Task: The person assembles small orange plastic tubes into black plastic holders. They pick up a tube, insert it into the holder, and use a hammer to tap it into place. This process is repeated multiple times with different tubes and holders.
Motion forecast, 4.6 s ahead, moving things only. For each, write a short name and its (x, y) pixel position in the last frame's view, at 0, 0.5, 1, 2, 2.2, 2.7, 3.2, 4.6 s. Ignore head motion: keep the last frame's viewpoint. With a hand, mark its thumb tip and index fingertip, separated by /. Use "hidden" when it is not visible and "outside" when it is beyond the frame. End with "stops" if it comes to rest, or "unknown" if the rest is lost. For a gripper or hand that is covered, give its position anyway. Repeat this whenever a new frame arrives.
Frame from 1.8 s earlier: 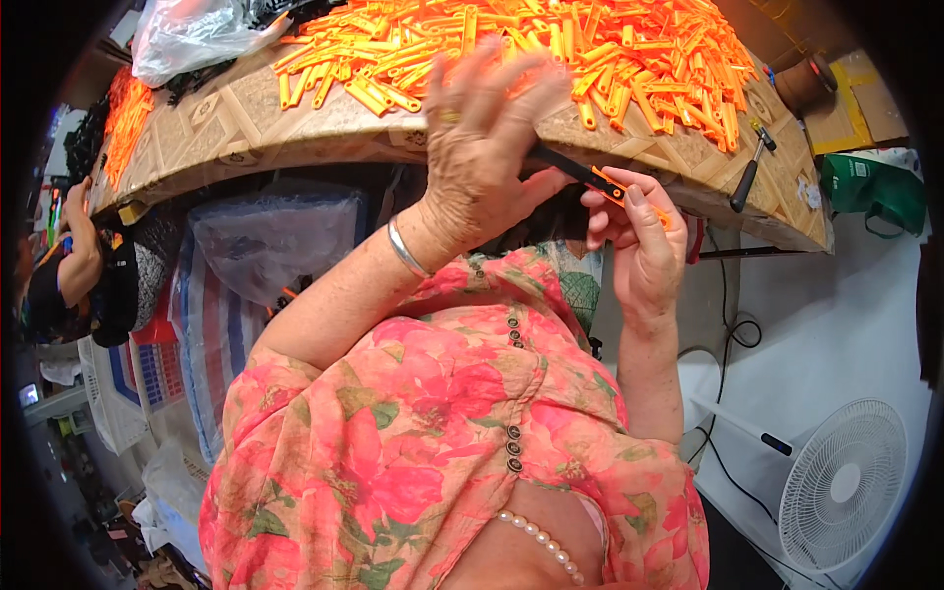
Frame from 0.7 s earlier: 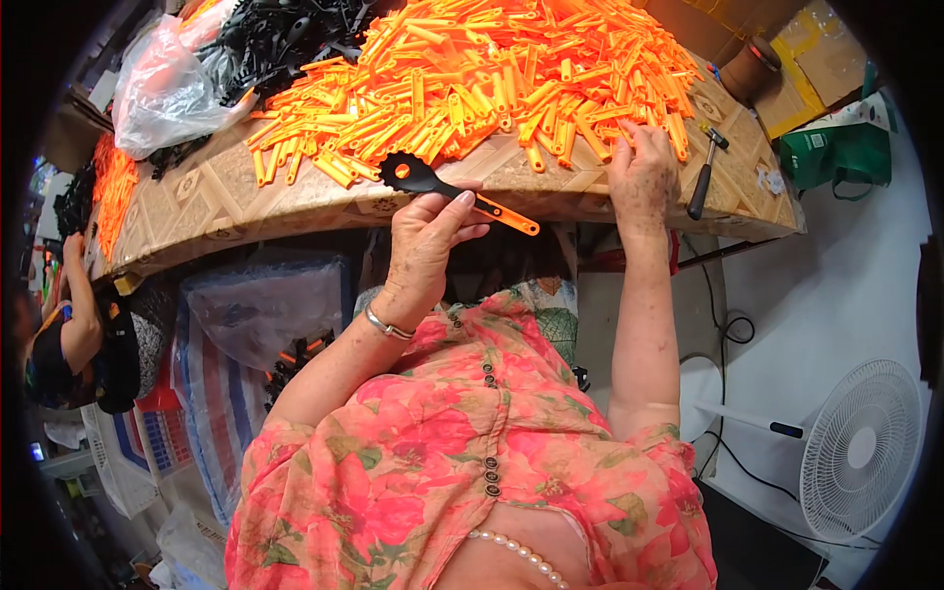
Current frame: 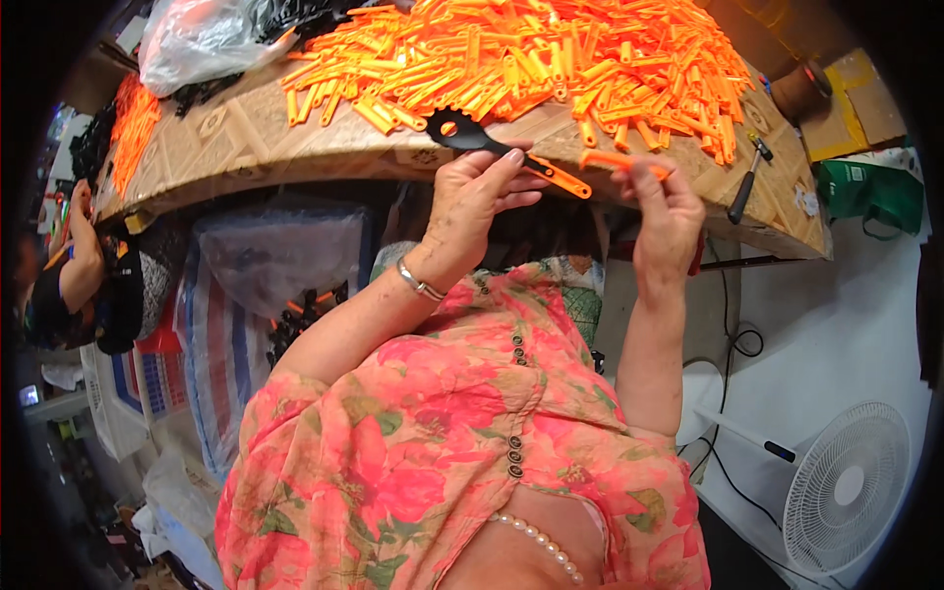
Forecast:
orange plastic handle half: (622, 164) (567, 187) (637, 149) hidden hidden hidden hidden hidden
right hand: (630, 163)/(628, 156) (573, 196)/(581, 177) (629, 153)/(638, 138) (556, 53)/(579, 37) (568, 57)/(581, 45) (567, 47)/(576, 26) (511, 12)/outside (556, 186)/(563, 169)

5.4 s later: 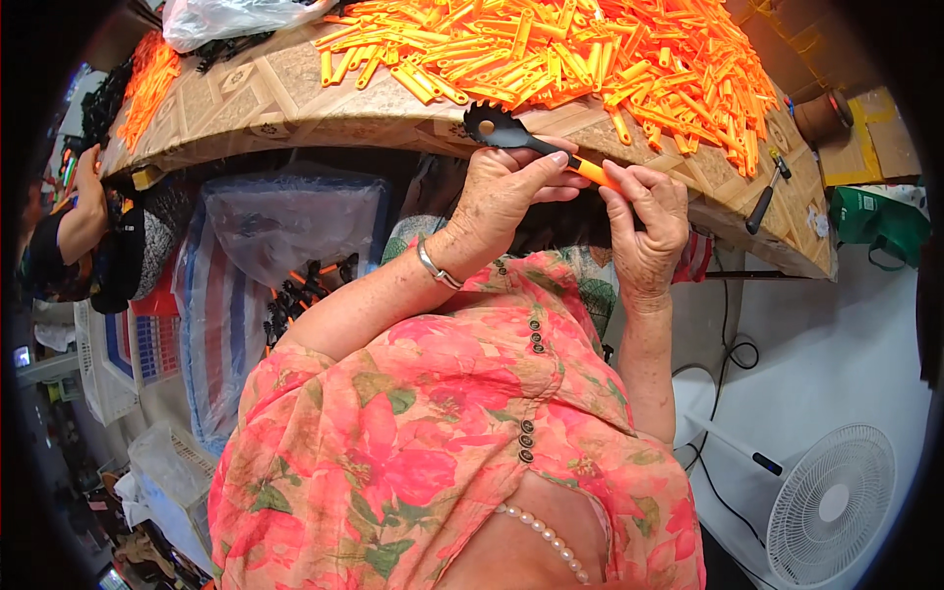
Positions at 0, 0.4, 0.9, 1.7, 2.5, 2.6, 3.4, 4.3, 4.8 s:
black plastic pasta spoon: (528, 140) (530, 147) (531, 152) (557, 199) hidden hidden hidden hidden hidden
orange plastic handle half: hidden hidden hidden (582, 200) hidden hidden (413, 209) hidden hidden
orange plastic handle half: (602, 177) (595, 179) (605, 190) (595, 211) (572, 213) (570, 214) (412, 206) hidden hidden
left hand: (561, 155)/(570, 147) (566, 165)/(576, 153) (575, 182)/(581, 163) (546, 232)/(562, 184) (553, 218)/(548, 205) (554, 218)/(549, 204) (388, 230)/(378, 228) outside outside
right hand: (605, 190)/(610, 165) (596, 189)/(599, 166) (593, 193)/(600, 169) (593, 215)/(600, 206) (574, 219)/(576, 214) (575, 220)/(577, 215) (535, 221)/(541, 168) (551, 239)/(548, 220) (549, 223)/(547, 208)

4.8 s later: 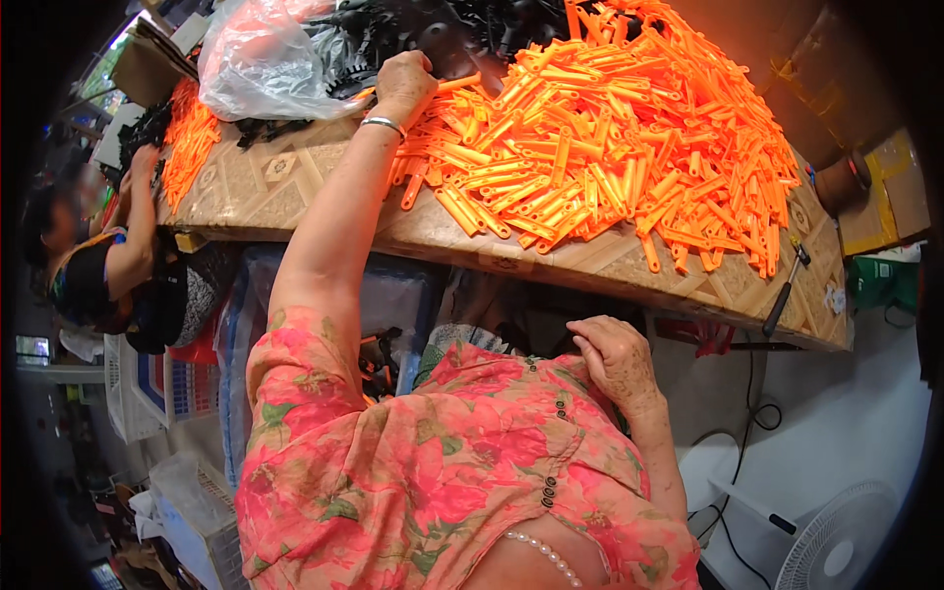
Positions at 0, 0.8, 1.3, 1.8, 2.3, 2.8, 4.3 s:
black plastic pasta spoon: hidden (414, 28) (580, 211) (600, 229) (565, 205) (568, 214) (569, 226)
orange plastic handle half: hidden hidden hidden hidden (708, 245) (691, 236) (633, 263)
left hand: (428, 73)/(427, 69) (432, 30)/(416, 22) (574, 199)/(598, 182) (612, 240)/(626, 230) (578, 206)/(594, 202) (585, 223)/(595, 214) (587, 242)/(599, 237)
right hand: (579, 341)/(577, 327) (590, 322)/(587, 310) (616, 260)/(626, 227) (641, 261)/(629, 248) (703, 257)/(711, 242) (694, 249)/(697, 239) (628, 269)/(634, 239)

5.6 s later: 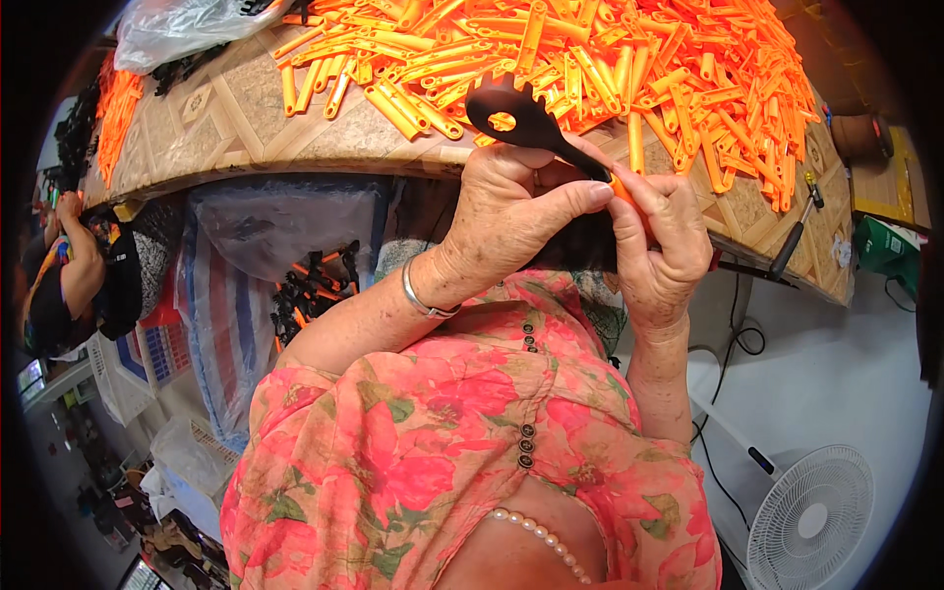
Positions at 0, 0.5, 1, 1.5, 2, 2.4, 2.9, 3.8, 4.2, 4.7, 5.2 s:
black plastic pasta spoon: (558, 142) (566, 167) (576, 151) (552, 249) (558, 194) (555, 177) (573, 202) hidden hidden hidden hidden
orange plastic handle half: (627, 198) (637, 227) (628, 211) (622, 223) (602, 148) (591, 144) (627, 181) hidden hidden hidden hidden
orange plastic handle half: hidden hidden hidden hidden (694, 136) (677, 124) (610, 201) (607, 224) (602, 233) (598, 245) (597, 219)
left hand: (604, 195)/(608, 166) (606, 225)/(612, 194) (608, 217)/(619, 184) (568, 218)/(620, 193) (569, 190)/(596, 161) (562, 177)/(584, 154) (577, 213)/(594, 210) (578, 235)/(579, 218) (571, 236)/(569, 221) (563, 242)/(573, 228) (555, 219)/(569, 195)
right hand: (612, 198)/(620, 166) (614, 209)/(625, 202) (613, 208)/(630, 203) (615, 233)/(628, 227) (695, 151)/(708, 139) (689, 145)/(690, 128) (623, 211)/(626, 187) (614, 238)/(618, 214) (594, 240)/(601, 222) (584, 243)/(595, 239) (598, 231)/(606, 212)

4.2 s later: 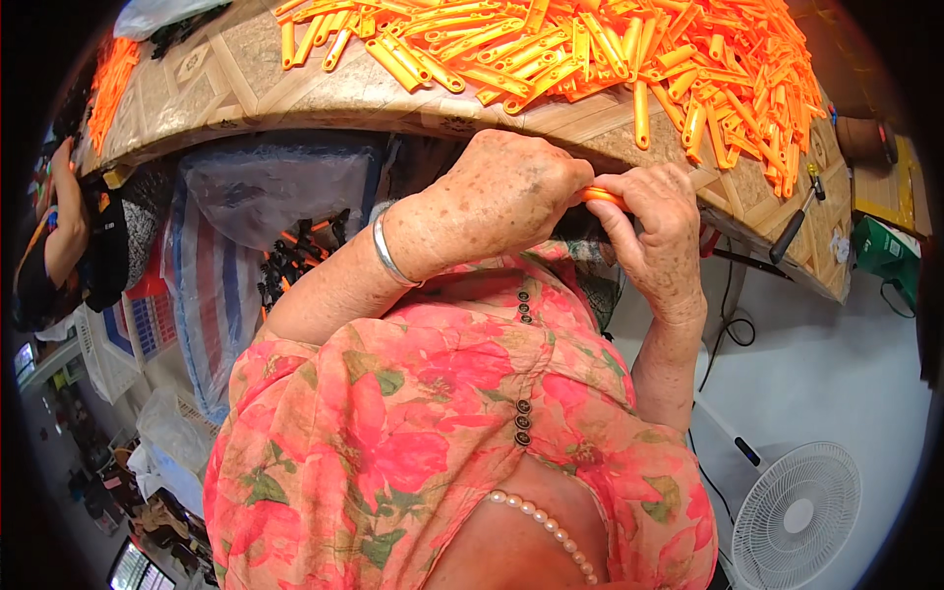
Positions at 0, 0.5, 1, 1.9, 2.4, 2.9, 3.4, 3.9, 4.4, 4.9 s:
black plastic pasta spoon: hidden hidden hidden (546, 149) (435, 179) (353, 212) hidden hidden hidden hidden
orange plastic handle half: (605, 198) (600, 209) (600, 181) (592, 168) (577, 177) (416, 206) hidden hidden hidden hidden
black plastic pasta spoon: hidden hidden hidden hidden hidden hidden hidden hidden outside (580, 122)
left hand: (572, 198)/(570, 183) (564, 205)/(574, 191) (557, 179)/(573, 155) (539, 176)/(553, 137) (545, 192)/(543, 169) (371, 219)/(368, 212) (329, 86)/(328, 50) outside outside (563, 108)/(596, 114)
right hand: (596, 204)/(604, 186) (585, 207)/(596, 204) (601, 194)/(609, 176) (590, 176)/(593, 146) (583, 186)/(581, 154) (557, 197)/(567, 141) (561, 180)/(558, 149) (579, 187)/(577, 165) (585, 165)/(587, 139) (620, 151)/(620, 141)

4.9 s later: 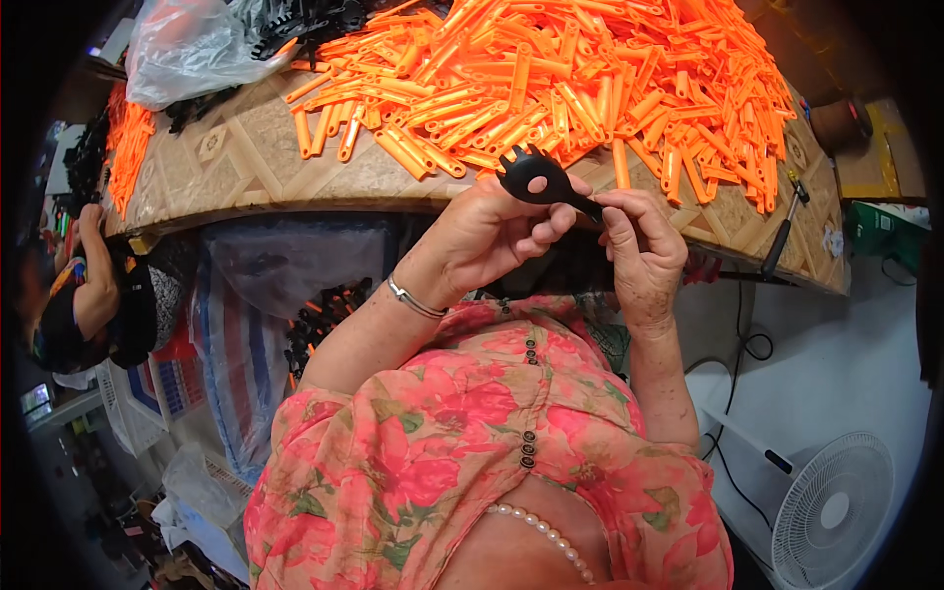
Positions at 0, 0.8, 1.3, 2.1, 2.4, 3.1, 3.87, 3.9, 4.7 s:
black plastic pasta spoon: (565, 192) (516, 165) (521, 165) (511, 168) (521, 170) (535, 200) (534, 205) (534, 203) (537, 196)
orange plastic handle half: (621, 165) (627, 173) (629, 190) (613, 196) (620, 219) (615, 243) (601, 245) (601, 246) (610, 248)
left hand: (548, 184)/(577, 183) (531, 168)/(548, 161) (532, 167)/(551, 161) (531, 179)/(544, 166) (540, 181)/(555, 172) (576, 227)/(581, 201) (578, 233)/(594, 220) (577, 231)/(594, 221) (572, 219)/(582, 214)
right hand: (604, 210)/(603, 201) (636, 197)/(648, 187) (637, 198)/(646, 192) (608, 203)/(621, 185) (623, 216)/(629, 202) (602, 240)/(617, 221) (596, 247)/(608, 234) (595, 248)/(608, 236) (591, 241)/(601, 227)

